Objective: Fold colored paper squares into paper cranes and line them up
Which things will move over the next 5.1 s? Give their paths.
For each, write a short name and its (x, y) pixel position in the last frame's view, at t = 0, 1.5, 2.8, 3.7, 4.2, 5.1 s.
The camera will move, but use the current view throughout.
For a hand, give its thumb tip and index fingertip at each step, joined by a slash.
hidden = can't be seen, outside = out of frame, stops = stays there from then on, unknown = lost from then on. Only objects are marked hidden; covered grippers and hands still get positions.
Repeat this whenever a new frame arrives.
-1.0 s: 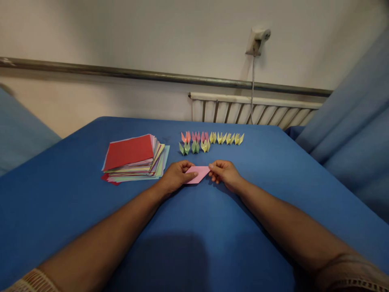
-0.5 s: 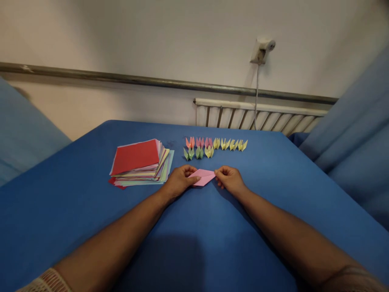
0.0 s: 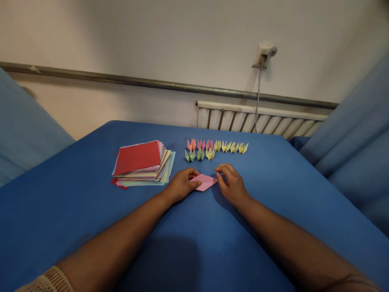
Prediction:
left hand: (202, 183)/(201, 179) (197, 201)/(196, 182) (196, 207)/(195, 185) (199, 188)/(200, 188) (198, 188)/(199, 189) (195, 189)/(196, 189)
right hand: (218, 176)/(214, 172) (199, 202)/(198, 183) (203, 199)/(202, 182) (205, 188)/(203, 182) (206, 189)/(204, 187) (206, 195)/(200, 193)

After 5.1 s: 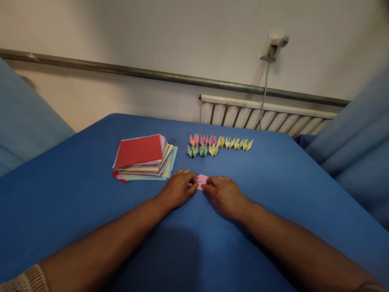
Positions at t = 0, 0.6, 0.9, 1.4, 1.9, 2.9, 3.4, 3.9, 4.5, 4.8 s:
left hand: (196, 184)/(197, 185) (192, 186)/(198, 187) (200, 177)/(201, 173) (200, 180)/(200, 180) (198, 180)/(203, 179) (200, 185)/(199, 187) (201, 183)/(199, 185) (197, 179)/(200, 180) stops
right hand: (208, 190)/(202, 188) (207, 192)/(202, 191) (206, 192)/(201, 189) (206, 192)/(201, 188) (205, 192)/(200, 189) (204, 186)/(201, 185) (204, 183)/(203, 183) (206, 177)/(205, 180) (208, 178)/(209, 180) (217, 175)/(216, 176)

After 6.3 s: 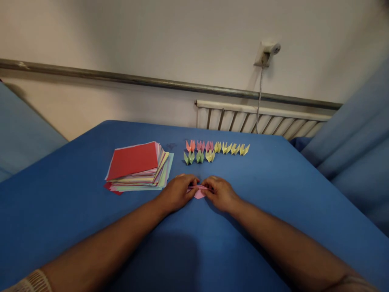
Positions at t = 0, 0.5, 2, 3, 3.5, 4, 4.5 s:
left hand: (197, 189)/(197, 188) (196, 187)/(198, 188) (192, 191)/(190, 192) (196, 191)/(192, 190) (196, 187)/(194, 187) (197, 187)/(200, 181) (197, 187)/(199, 183)
right hand: (204, 190)/(202, 187) (205, 190)/(204, 189) (204, 199)/(202, 203) (214, 203)/(213, 204) (205, 204)/(199, 199) stops

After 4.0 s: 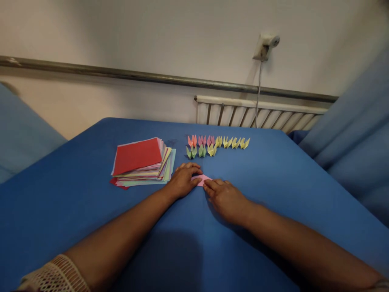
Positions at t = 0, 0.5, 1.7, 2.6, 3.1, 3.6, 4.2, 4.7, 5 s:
left hand: (200, 179)/(203, 174) (199, 179)/(202, 176) (199, 180)/(202, 181) (203, 184)/(205, 183) (201, 183)/(201, 183) (203, 180)/(202, 183) (202, 179)/(201, 182) (201, 179)/(202, 180) (203, 182)/(200, 183)

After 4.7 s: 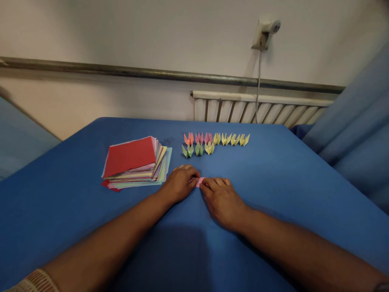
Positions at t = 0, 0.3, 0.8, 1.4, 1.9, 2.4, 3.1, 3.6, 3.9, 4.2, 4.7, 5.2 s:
pink folded origami paper: (200, 182) (199, 189) (202, 185) (202, 185) (202, 185) (202, 185) (203, 186) (205, 179) (207, 181) (209, 183) (210, 184) (211, 176)
left hand: (198, 179)/(200, 180) (200, 183)/(197, 184) (203, 184)/(203, 182) (204, 184)/(200, 183) (202, 186)/(200, 186) (199, 185)/(200, 182) (204, 184)/(202, 182) (209, 176)/(201, 172) (209, 178)/(203, 180) (210, 181)/(205, 183) (208, 181)/(202, 180) (211, 186)/(207, 184)
right hand: (207, 198)/(198, 185) (207, 195)/(201, 187) (207, 196)/(205, 192) (207, 196)/(204, 190) (207, 196)/(205, 192) (207, 196)/(205, 192) (208, 191)/(204, 190) (209, 176)/(211, 172) (210, 178)/(212, 184) stops

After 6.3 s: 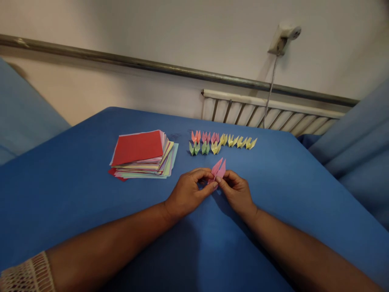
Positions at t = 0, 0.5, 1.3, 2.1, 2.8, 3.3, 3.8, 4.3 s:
pink folded origami paper: (218, 174) (214, 181) (213, 183) (214, 184) (212, 186) (214, 189) (212, 191) (213, 193)
left hand: (217, 183)/(217, 182) (215, 179)/(208, 172) (217, 179)/(214, 178) (216, 180)/(211, 175) (212, 173)/(211, 183) (217, 184)/(211, 184) (218, 187)/(209, 188) (220, 190)/(210, 190)

